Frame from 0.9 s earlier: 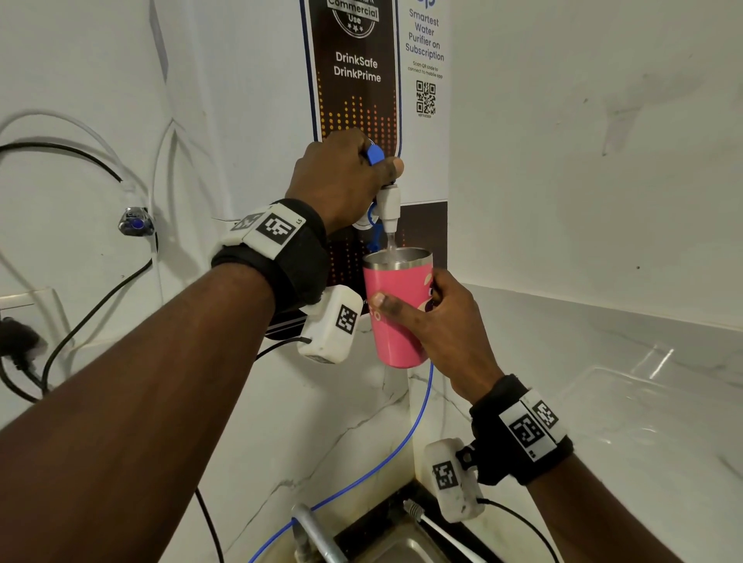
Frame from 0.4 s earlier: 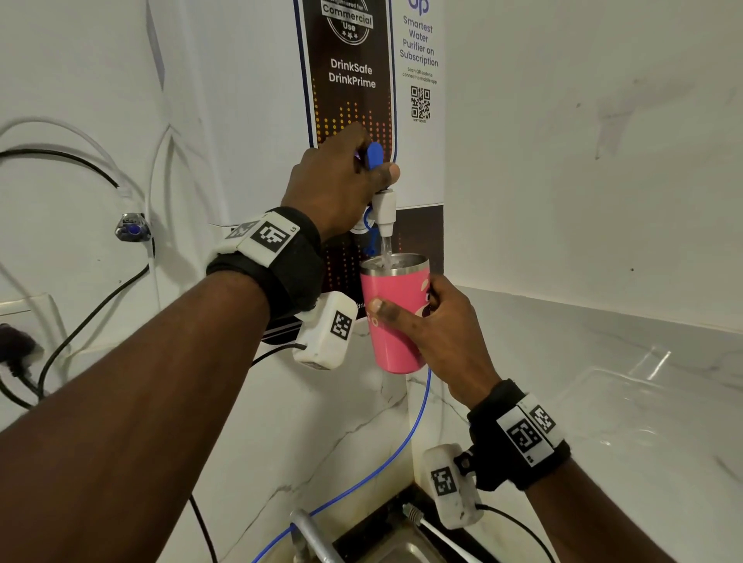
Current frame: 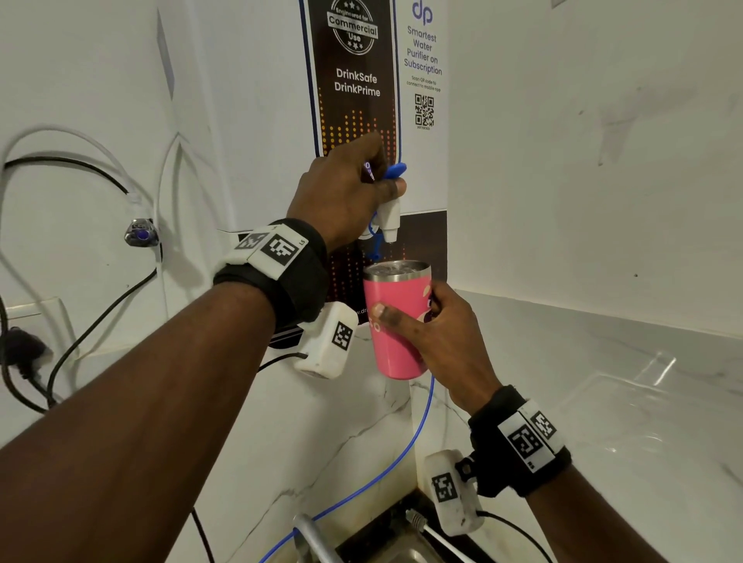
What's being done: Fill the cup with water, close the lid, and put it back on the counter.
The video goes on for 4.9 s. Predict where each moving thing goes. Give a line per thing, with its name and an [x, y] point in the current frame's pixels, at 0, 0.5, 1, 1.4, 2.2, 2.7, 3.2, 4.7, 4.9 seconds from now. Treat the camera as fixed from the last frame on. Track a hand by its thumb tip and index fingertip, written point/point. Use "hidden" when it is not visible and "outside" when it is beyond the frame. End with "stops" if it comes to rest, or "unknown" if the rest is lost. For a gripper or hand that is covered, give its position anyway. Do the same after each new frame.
pink steel tumbler: [398, 318] [395, 336] outside outside outside outside outside outside outside
left hand: [404, 180]/[377, 179] [400, 212]/[384, 185] outside/[272, 534] outside outside outside outside outside outside
right hand: [381, 306]/[409, 282] [377, 329]/[401, 303] outside/[328, 536] outside outside outside outside outside outside

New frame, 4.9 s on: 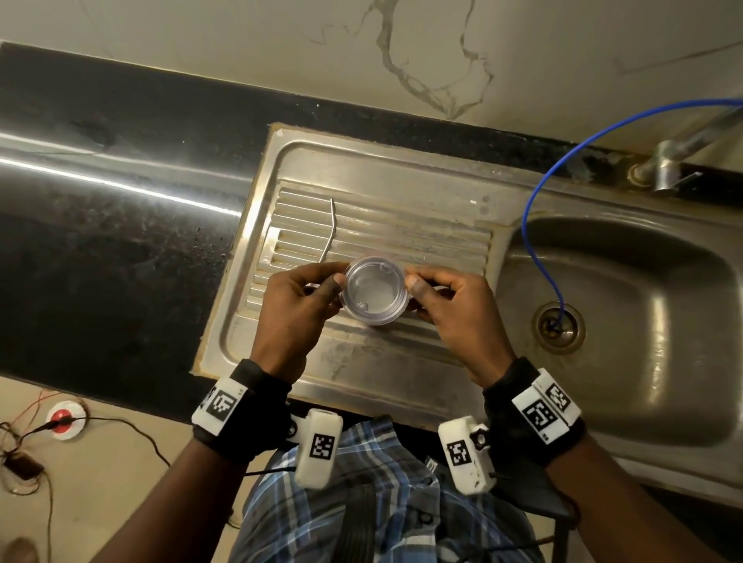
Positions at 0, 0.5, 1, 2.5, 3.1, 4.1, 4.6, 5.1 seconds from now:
pink steel tumbler: [376, 294] [375, 298] [374, 297] [373, 302] [373, 299] [368, 299] [287, 271] [150, 121]
clear plastic lid: [376, 290] [375, 294] [374, 293] [373, 299] [374, 292] [369, 292] [292, 253] [142, 89]
bent metal straw: [327, 246] [327, 246] [327, 246] [390, 233] [437, 202] [374, 253] [301, 202] [144, 37]
left hand: [341, 277]/[351, 262] [343, 307]/[358, 258] [349, 302]/[349, 254] [354, 285]/[343, 277] [396, 326]/[350, 257] [349, 347]/[320, 277] [219, 276]/[198, 235] [211, 301]/[200, 232]
right hand: [412, 281]/[407, 269] [408, 294]/[405, 281] [405, 304]/[404, 279] [366, 228]/[360, 225] [404, 195]/[407, 200] [340, 329]/[385, 251] [254, 283]/[309, 211] [122, 123]/[172, 55]

